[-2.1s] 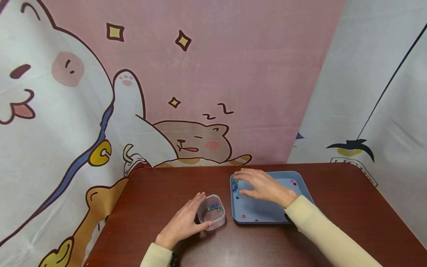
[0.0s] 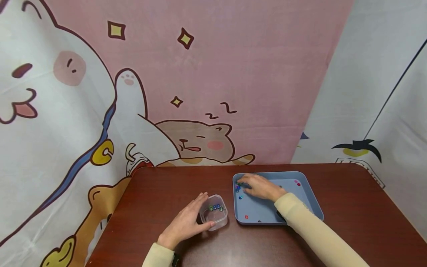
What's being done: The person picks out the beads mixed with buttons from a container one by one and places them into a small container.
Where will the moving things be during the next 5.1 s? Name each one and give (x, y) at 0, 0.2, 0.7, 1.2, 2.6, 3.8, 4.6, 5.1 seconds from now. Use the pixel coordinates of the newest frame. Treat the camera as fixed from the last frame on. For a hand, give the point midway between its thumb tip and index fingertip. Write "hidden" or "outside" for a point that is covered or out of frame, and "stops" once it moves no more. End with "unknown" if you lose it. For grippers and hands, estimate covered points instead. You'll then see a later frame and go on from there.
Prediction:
green glass bead: (239, 185) (239, 185) (242, 186) (243, 187) (244, 185) (226, 204) (222, 209) (221, 210)
right hand: (245, 187) (246, 188) (247, 189) (247, 189) (247, 188) (231, 206) (227, 212) (226, 212)

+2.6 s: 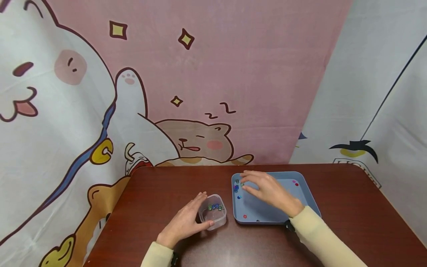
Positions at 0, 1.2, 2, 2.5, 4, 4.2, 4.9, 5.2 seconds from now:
green glass bead: (243, 185) (225, 203) (221, 208) (220, 209) (205, 210) stops
right hand: (246, 187) (230, 205) (226, 211) (224, 211) (245, 186) stops

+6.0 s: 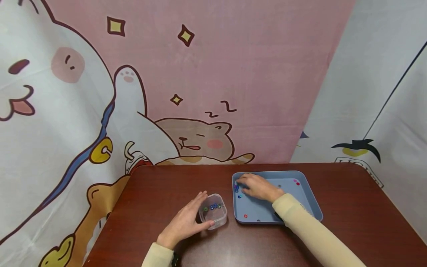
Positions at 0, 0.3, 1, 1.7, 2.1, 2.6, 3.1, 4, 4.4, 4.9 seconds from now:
green glass bead: (239, 184) (239, 184) (241, 188) (242, 179) (241, 180) (236, 185) (229, 194) (218, 209) stops
right hand: (244, 187) (245, 187) (246, 190) (246, 182) (246, 182) (241, 187) (233, 195) (222, 211) stops

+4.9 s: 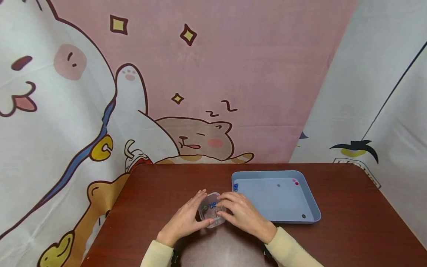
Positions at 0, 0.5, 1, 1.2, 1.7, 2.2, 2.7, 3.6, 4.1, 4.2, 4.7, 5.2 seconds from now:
blue glass bead: (236, 189) (236, 189) (236, 189) (236, 189) (236, 189) (236, 189) (236, 189) (237, 188) (240, 186) (240, 185) (243, 179) (244, 176)
right hand: (222, 212) (226, 204) (238, 192) (241, 188) (243, 185) (243, 186) (242, 188) (243, 189) (243, 187) (244, 185) (248, 181) (248, 178)

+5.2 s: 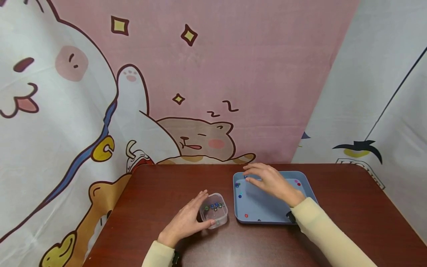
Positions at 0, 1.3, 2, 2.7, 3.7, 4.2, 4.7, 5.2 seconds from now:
blue glass bead: (246, 177) (233, 192) (222, 205) stops
right hand: (249, 179) (237, 193) (226, 207) (224, 210) (239, 189) (242, 184) (242, 185) (243, 188)

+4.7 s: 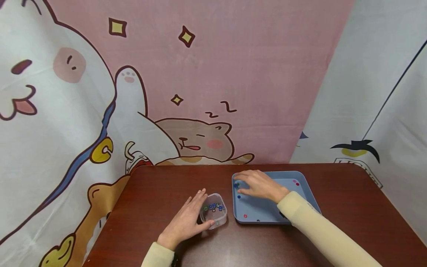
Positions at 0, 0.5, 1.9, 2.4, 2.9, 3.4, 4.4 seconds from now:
blue glass bead: (238, 185) (238, 185) (239, 187) (241, 183) (241, 181) (237, 183) (223, 199)
right hand: (241, 186) (242, 189) (242, 189) (245, 184) (246, 183) (242, 185) (227, 201)

